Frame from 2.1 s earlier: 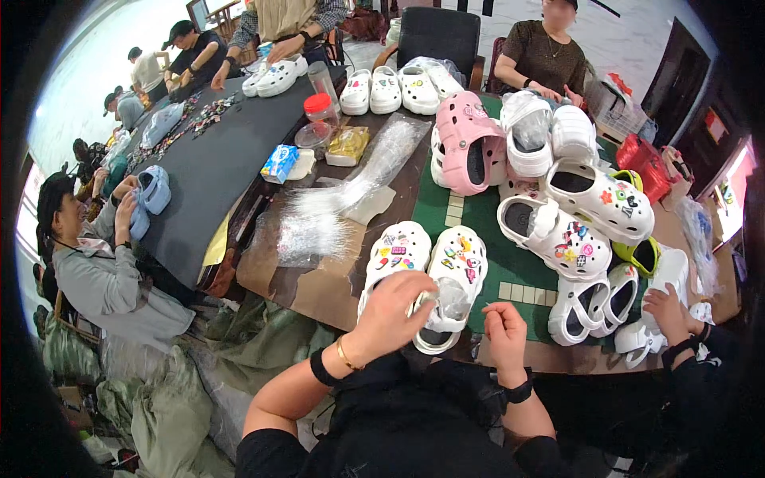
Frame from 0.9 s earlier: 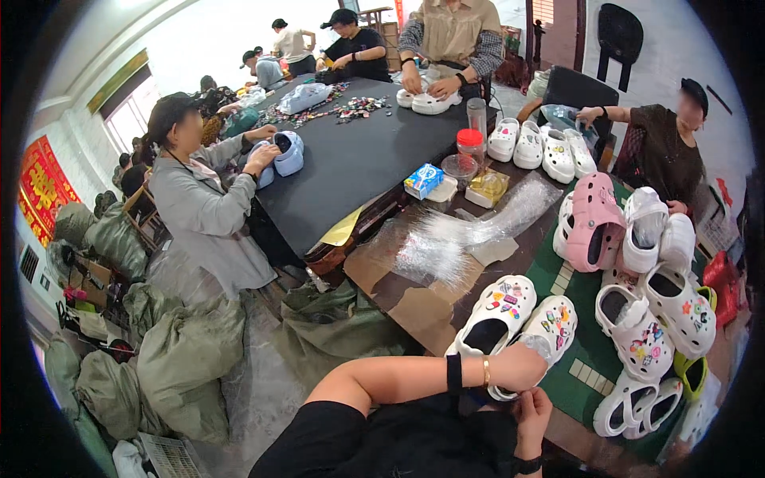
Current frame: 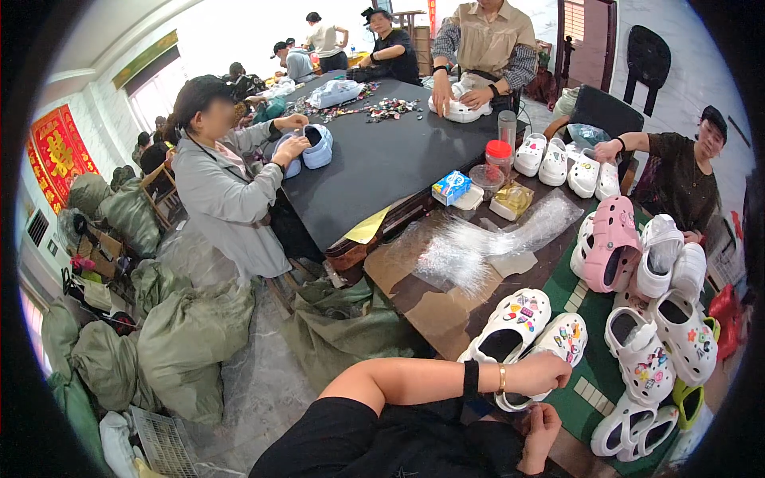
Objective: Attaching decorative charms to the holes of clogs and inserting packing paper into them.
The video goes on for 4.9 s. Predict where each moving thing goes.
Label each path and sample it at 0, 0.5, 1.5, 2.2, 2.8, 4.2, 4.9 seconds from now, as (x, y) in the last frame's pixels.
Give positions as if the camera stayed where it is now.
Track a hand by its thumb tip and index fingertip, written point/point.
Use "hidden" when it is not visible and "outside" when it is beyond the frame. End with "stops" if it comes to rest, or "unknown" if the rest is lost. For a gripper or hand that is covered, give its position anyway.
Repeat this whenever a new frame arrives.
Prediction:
left hand: (552, 385)/(555, 386) (552, 397)/(556, 392) (542, 389)/(551, 378) (542, 392)/(558, 377) (550, 390)/(565, 380) (545, 399)/(554, 392) (453, 321)/(453, 311)
right hand: (538, 404)/(531, 409) (559, 396)/(556, 400) (549, 391)/(550, 388) (551, 394)/(549, 391) (551, 398)/(552, 399) (550, 397)/(553, 399) (500, 390)/(517, 363)

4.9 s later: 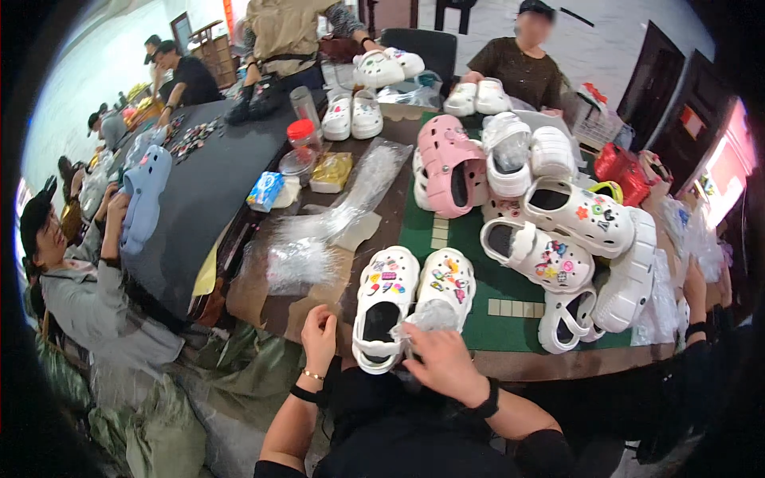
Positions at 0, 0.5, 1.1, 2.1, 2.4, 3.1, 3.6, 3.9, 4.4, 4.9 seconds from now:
pair of white clogs with colorful charms: (415, 299) (413, 301) (420, 311) (622, 164) (604, 164) (614, 175) stops
pair of light blue clogs with charms: (143, 197) (143, 197) (285, 256) (300, 245) (285, 256) (280, 256) (338, 261) (407, 318) (406, 313) (392, 309)
left hand: (331, 316)/(326, 307) (343, 316)/(340, 310) (267, 281)/(252, 266) (263, 283)/(233, 260) (265, 284)/(238, 270) (245, 266)/(240, 264) (302, 253)/(292, 252) (425, 339)/(407, 333) (306, 298)/(308, 289) (220, 290)/(223, 279)
right hand: (411, 360)/(408, 328) (406, 356)/(407, 349) (446, 338)/(437, 329) (639, 175)/(636, 160) (637, 169)/(634, 159) (638, 235)/(636, 224) (487, 321)/(487, 294) (469, 326)/(478, 298) (467, 305)/(470, 279) (463, 316)/(466, 288)

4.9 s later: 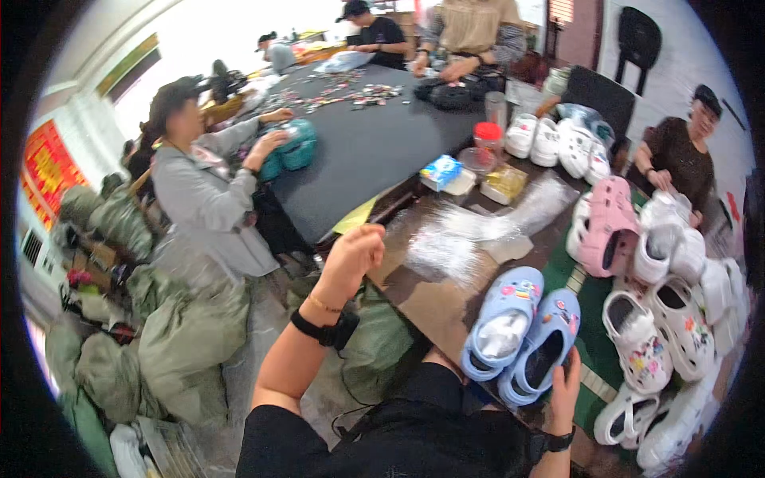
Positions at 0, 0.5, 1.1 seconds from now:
left hand: (379, 239)/(385, 232) (444, 293)/(444, 292) (443, 290)/(441, 289)
right hand: (558, 370)/(573, 348) (527, 392)/(554, 364) (526, 390)/(551, 364)

